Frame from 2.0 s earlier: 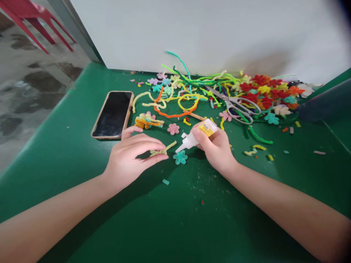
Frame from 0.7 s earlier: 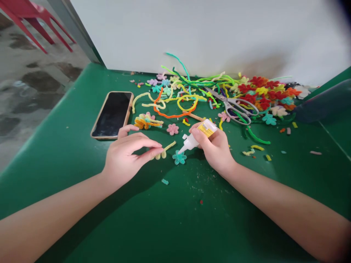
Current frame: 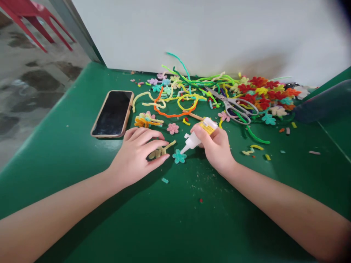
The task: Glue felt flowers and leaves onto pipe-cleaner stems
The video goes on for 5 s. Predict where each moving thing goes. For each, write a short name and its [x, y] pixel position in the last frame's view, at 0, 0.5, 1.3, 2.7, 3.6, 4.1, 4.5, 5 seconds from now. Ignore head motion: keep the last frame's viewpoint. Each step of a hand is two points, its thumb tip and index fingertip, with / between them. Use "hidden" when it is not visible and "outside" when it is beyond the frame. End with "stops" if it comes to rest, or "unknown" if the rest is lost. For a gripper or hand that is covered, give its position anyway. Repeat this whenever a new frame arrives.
pale yellow leafy stem: [161, 151] [161, 153] [168, 154] [169, 155] [160, 150] [158, 149] stops
left hand: [166, 152]/[167, 147] [163, 151]/[161, 153] [166, 152]/[165, 154] [165, 155]/[166, 156] [165, 149]/[165, 144] [165, 150]/[164, 145] [165, 150]/[164, 147] [163, 148]/[163, 144]
right hand: [194, 127]/[195, 140] [195, 128]/[196, 142] [200, 123]/[196, 136] [199, 124]/[198, 134] [204, 125]/[199, 132] [192, 133]/[188, 137] [193, 132]/[189, 138] [193, 132]/[191, 136]

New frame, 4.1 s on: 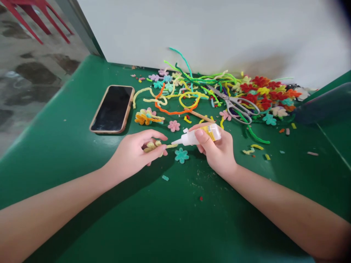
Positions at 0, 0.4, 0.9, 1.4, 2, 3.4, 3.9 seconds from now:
white glue bottle with yellow label: [199, 135] [198, 136] [200, 135] [205, 127] [206, 126] [204, 136] [203, 135]
pale yellow leafy stem: [159, 146] [158, 146] [157, 144] [160, 147] [174, 155] stops
left hand: [167, 147]/[165, 143] [166, 147]/[165, 144] [164, 145]/[164, 141] [167, 149]/[166, 148] [172, 158]/[176, 157] [170, 165]/[174, 161] [169, 165]/[171, 163]
right hand: [195, 131]/[191, 134] [196, 129]/[191, 135] [196, 129]/[193, 134] [205, 120]/[200, 123] [204, 119]/[200, 124] [196, 130]/[200, 140] [196, 130]/[199, 138]

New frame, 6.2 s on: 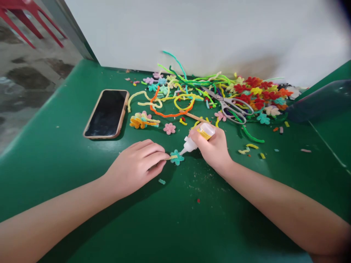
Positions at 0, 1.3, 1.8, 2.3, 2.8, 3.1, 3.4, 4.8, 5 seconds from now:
pale yellow leafy stem: [169, 158] [167, 159] [169, 158] [169, 158] [169, 158] [170, 158] [170, 158] [159, 163] [159, 160]
left hand: [163, 160]/[168, 160] [164, 159]/[170, 157] [163, 159]/[168, 160] [163, 159]/[168, 159] [164, 159]/[169, 159] [164, 159]/[169, 159] [163, 159]/[168, 159] [168, 162]/[171, 158] [169, 159]/[171, 153]

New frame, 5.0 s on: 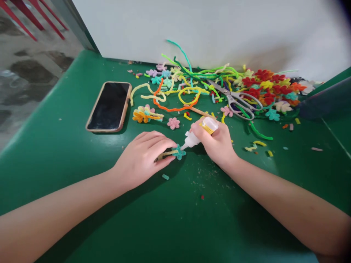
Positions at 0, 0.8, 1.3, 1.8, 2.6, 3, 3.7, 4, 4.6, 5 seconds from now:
white glue bottle with yellow label: [200, 132] [202, 130] [199, 131] [206, 128] [198, 134] [197, 134] [201, 131] [199, 133] stops
pale yellow leafy stem: [163, 155] [163, 155] [162, 156] [162, 156] [161, 155] [160, 157] [165, 155] [165, 155] [174, 153] [174, 153]
left hand: [173, 155]/[175, 148] [172, 154]/[173, 148] [175, 157]/[176, 147] [173, 154]/[175, 147] [168, 154]/[169, 154] [168, 153]/[169, 156] stops
right hand: [191, 126]/[197, 138] [196, 121]/[199, 137] [193, 123]/[199, 139] [203, 114]/[200, 130] [191, 127]/[192, 137] [190, 127]/[192, 138] [195, 122]/[201, 138] [188, 128]/[199, 141] [191, 123]/[199, 140] [187, 127]/[198, 140]

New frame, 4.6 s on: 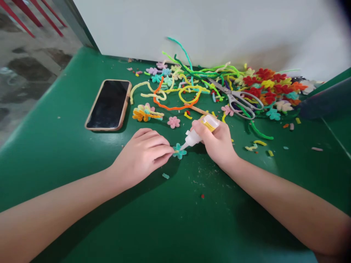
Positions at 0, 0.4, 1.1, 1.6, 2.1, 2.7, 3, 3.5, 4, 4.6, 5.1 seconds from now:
white glue bottle with yellow label: [200, 131] [198, 132] [203, 129] [215, 125] [206, 129] [206, 128] [205, 128] [206, 129] [209, 126] [207, 119] [208, 119]
pale yellow leafy stem: [174, 152] [175, 152] [174, 152] [173, 152] [163, 155] [157, 160] stops
orange leafy stem: [144, 115] [144, 115] [144, 115] [144, 115] [144, 115] [144, 115] [142, 116] [145, 118] [150, 123] [156, 130] [156, 133]
left hand: [171, 152]/[172, 155] [171, 153]/[172, 155] [171, 152]/[172, 155] [171, 153]/[172, 155] [170, 152]/[171, 152] [143, 120]/[145, 123] [141, 118]/[141, 113] [141, 120]/[141, 122] [140, 122]/[144, 122] [151, 128]/[157, 129] [156, 135]/[157, 137]
right hand: [192, 122]/[199, 139] [188, 126]/[199, 140] [198, 118]/[201, 135] [223, 105]/[211, 125] [203, 116]/[198, 129] [207, 116]/[198, 128] [205, 117]/[198, 128] [207, 116]/[199, 125] [213, 112]/[203, 123] [202, 120]/[201, 113] [205, 116]/[200, 108]

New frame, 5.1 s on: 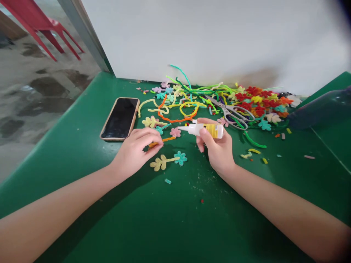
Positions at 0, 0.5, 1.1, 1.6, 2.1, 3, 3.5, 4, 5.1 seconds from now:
white glue bottle with yellow label: [203, 130] [194, 149] [194, 154] [192, 148] [199, 138] [193, 136] [192, 137] [192, 137] [205, 130]
orange leafy stem: [160, 142] [172, 157] [169, 160] [168, 160] [162, 150] [159, 147] [159, 146] [159, 146] [162, 140]
left hand: [161, 144]/[161, 146] [163, 163]/[168, 167] [165, 160]/[167, 163] [166, 156]/[168, 163] [167, 151]/[164, 147] [166, 148]/[167, 146] [164, 145]/[163, 142] [164, 145]/[162, 143] [161, 143]/[163, 134]
right hand: [200, 128]/[197, 122] [178, 168]/[182, 145] [179, 165]/[180, 151] [179, 164]/[183, 140] [186, 148]/[193, 128] [193, 131]/[196, 136] [194, 131]/[196, 136] [192, 133]/[195, 136] [213, 120]/[214, 132]

